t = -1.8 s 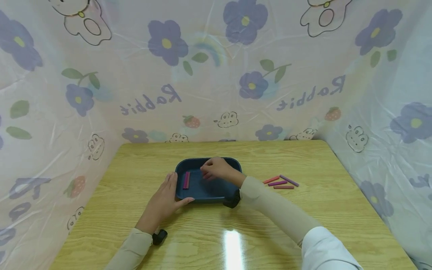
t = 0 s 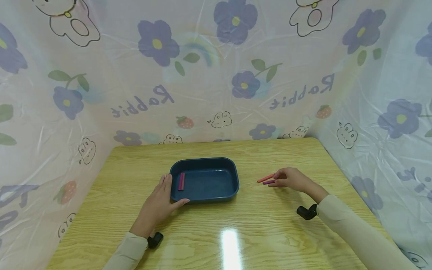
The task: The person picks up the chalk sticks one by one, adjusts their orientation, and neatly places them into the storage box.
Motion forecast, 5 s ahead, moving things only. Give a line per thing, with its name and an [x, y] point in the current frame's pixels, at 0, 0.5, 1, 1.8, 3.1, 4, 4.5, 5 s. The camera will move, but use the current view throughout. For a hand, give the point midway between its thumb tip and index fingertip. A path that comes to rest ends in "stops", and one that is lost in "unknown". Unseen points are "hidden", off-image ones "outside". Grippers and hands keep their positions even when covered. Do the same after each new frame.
dusty pink chalk stick: [277, 185] [276, 186] [276, 187] [276, 187] [276, 187] [262, 178] [250, 175] [238, 174]
right hand: [277, 182] [278, 185] [276, 188] [276, 189] [273, 185] [262, 175] [250, 171] [238, 168]

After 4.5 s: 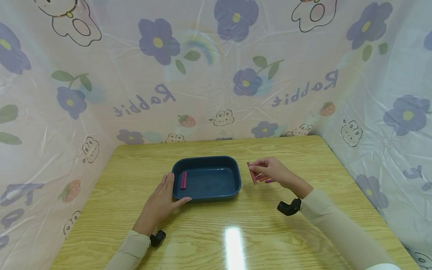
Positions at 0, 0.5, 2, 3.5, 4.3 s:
dusty pink chalk stick: [252, 173] [239, 172] [211, 172] [192, 172] [188, 175]
right hand: [252, 169] [240, 167] [211, 168] [193, 169] [189, 172]

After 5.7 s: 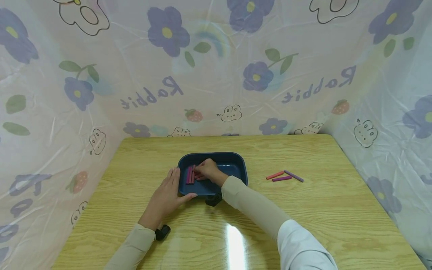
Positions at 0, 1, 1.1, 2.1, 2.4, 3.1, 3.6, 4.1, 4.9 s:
right hand: [194, 171] [194, 171] [195, 171] [194, 171] [194, 168] [210, 159] [226, 151] [246, 151] [283, 158]

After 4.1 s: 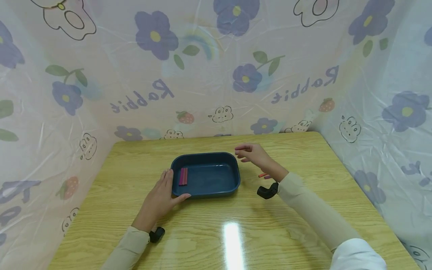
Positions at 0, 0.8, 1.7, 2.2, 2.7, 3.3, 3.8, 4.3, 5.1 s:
lavender chalk stick: [284, 173] [284, 173] [284, 173] [284, 172] [284, 172] [284, 172] [285, 171] [283, 162] [270, 158]
right hand: [238, 151] [274, 157] [283, 167] [282, 170] [282, 171] [282, 170] [283, 169] [282, 158] [272, 153]

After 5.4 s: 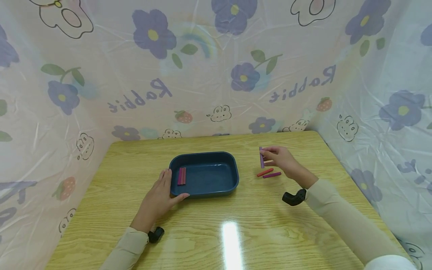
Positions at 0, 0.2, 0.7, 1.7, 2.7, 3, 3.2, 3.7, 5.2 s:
lavender chalk stick: [261, 157] [257, 158] [244, 160] [218, 167] [200, 170] [197, 170] [194, 170] [189, 172] [187, 174]
right hand: [263, 153] [258, 153] [245, 155] [218, 162] [201, 166] [197, 166] [194, 166] [190, 169] [189, 170]

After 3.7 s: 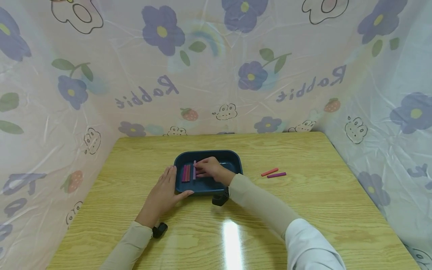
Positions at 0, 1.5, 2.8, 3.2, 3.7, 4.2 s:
right hand: [195, 166] [194, 168] [194, 167] [194, 166] [195, 165] [204, 161]

